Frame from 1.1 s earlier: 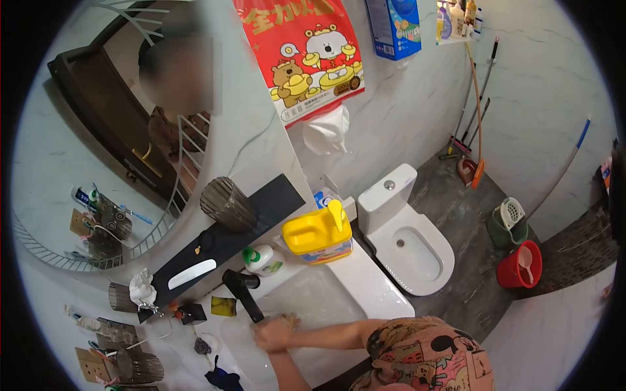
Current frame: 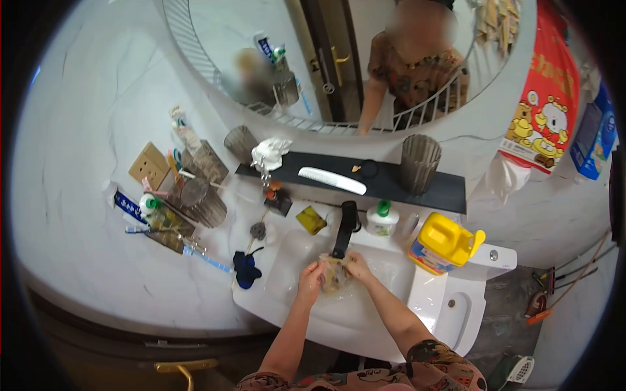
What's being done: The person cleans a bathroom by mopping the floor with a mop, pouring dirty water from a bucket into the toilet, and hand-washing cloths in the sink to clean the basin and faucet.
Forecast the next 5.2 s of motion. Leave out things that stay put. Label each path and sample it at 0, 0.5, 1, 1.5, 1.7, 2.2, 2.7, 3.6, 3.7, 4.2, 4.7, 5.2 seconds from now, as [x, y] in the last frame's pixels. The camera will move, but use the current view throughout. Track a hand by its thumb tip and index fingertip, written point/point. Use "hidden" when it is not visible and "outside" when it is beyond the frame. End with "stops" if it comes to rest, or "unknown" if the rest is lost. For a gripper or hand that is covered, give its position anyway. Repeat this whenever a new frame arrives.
beige patterned cloth: [334, 274] [324, 271] [342, 270] [339, 268] [343, 266] [348, 273] [308, 266] [243, 251] [246, 247] [257, 238] [253, 247] [253, 247]
yellow and green sponge: [311, 219] [311, 219] [311, 219] [311, 219] [311, 219] [311, 219] [311, 219] [311, 219] [311, 219] [311, 219] [314, 220] [313, 264]
left hand: [323, 264]/[328, 263] [323, 268]/[329, 265] [323, 259]/[332, 258] [333, 263]/[340, 261] [330, 253]/[346, 251] [337, 263]/[346, 261] [340, 274]/[345, 275] [249, 264]/[241, 253] [254, 264]/[245, 252] [260, 247]/[257, 240] [313, 234]/[313, 211] [302, 257]/[309, 251]
right hand: [339, 264]/[338, 260] [322, 267]/[324, 268] [349, 259]/[345, 257] [338, 256]/[341, 253] [345, 256]/[349, 243] [348, 279]/[360, 254] [333, 276]/[339, 276] [340, 278]/[338, 271] [339, 276]/[337, 271] [343, 277]/[340, 274] [353, 294]/[353, 291] [358, 300]/[358, 298]

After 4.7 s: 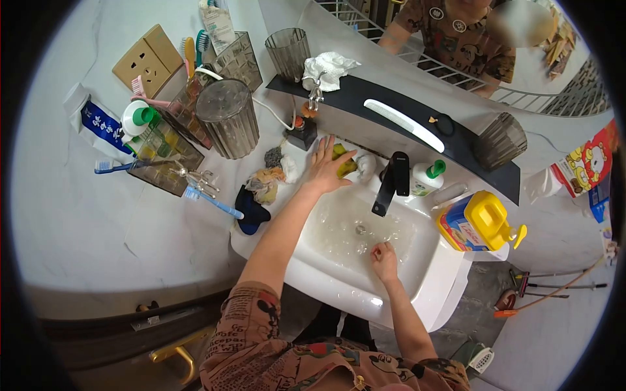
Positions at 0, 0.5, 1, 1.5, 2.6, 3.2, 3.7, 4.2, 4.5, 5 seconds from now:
yellow and green sponge: [343, 161] [337, 214] [329, 219] [337, 225] [327, 155] stops
small white cloth: [290, 167] [290, 167] [290, 167] [290, 167] [306, 190] [383, 221] [363, 221] [381, 224] [356, 225] hidden
left hand: [347, 180]/[352, 152] [332, 205]/[340, 199] [331, 208]/[336, 223] [333, 210]/[340, 218] [305, 189]/[302, 178] [386, 211]/[384, 213] [363, 212]/[361, 216] [385, 207]/[384, 208] [358, 213]/[361, 208] [370, 212]/[373, 209]
right hand: [374, 254]/[375, 251] [379, 262]/[380, 260] [386, 281]/[387, 278] [394, 293]/[395, 291] [394, 269]/[393, 270] [395, 218]/[393, 223] [365, 198]/[372, 199] [395, 210]/[392, 207] [371, 207]/[369, 204] [366, 211]/[374, 202]

